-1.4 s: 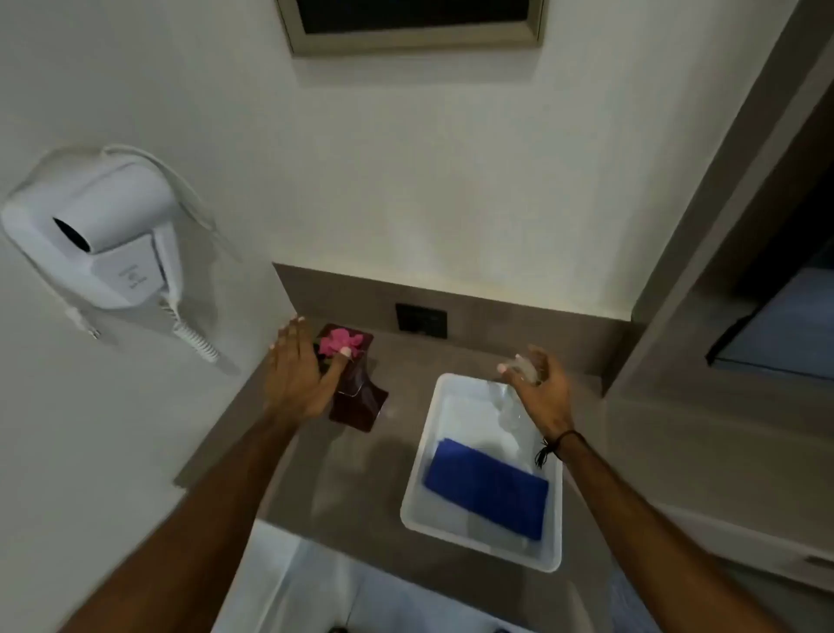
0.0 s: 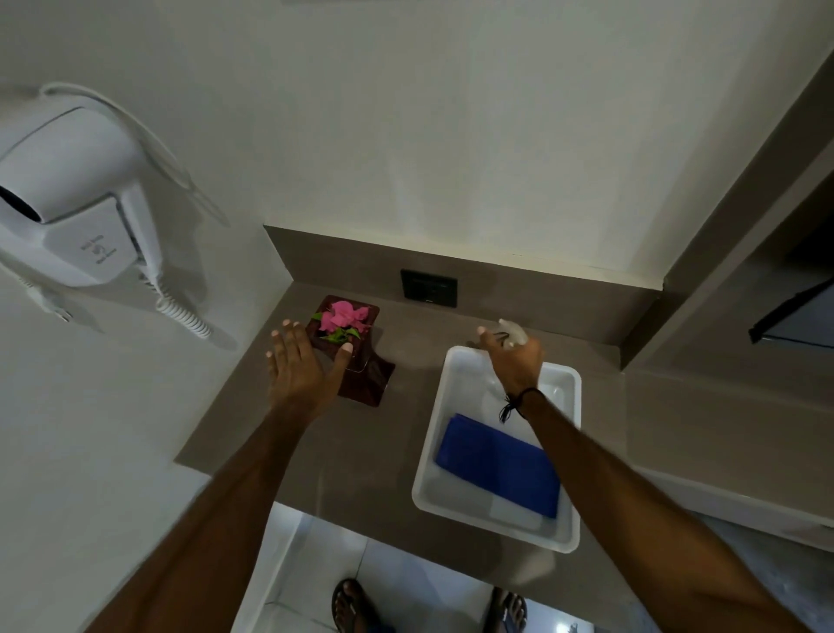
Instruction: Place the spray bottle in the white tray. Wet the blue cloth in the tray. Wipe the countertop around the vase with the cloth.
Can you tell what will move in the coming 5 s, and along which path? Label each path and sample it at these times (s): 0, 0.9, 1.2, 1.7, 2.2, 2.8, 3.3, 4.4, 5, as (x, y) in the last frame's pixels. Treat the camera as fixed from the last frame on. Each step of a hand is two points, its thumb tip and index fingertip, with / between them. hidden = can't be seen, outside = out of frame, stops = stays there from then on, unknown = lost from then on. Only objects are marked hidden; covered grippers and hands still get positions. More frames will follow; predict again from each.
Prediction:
blue cloth: (498, 465) (498, 465) (499, 471) (503, 464) (499, 455) (503, 469) (506, 488) (515, 461) (422, 383)
white plastic tray: (499, 446) (499, 446) (499, 446) (499, 446) (499, 446) (499, 446) (499, 446) (516, 436) (520, 434)
right hand: (485, 330)/(490, 341) (506, 485)/(526, 435) (496, 468)/(510, 456) (507, 451)/(509, 447) (484, 420)/(504, 422) (515, 449)/(509, 435) (535, 507)/(519, 488) (524, 482)/(503, 450) (418, 370)/(426, 371)

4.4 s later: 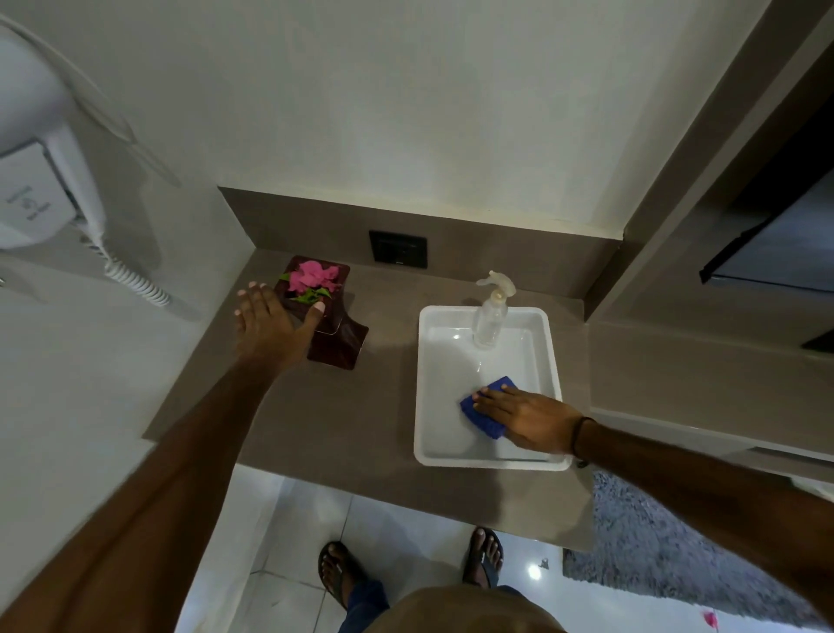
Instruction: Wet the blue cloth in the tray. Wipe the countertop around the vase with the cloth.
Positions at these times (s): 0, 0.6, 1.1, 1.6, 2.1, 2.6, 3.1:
blue cloth: (489, 407) (396, 338) (353, 323) (346, 312) (354, 320) (346, 325) (370, 343)
right hand: (498, 427)/(477, 399) (392, 325)/(400, 326) (348, 345)/(359, 309) (342, 316)/(344, 308) (355, 347)/(351, 324) (345, 330)/(347, 323) (376, 340)/(373, 337)

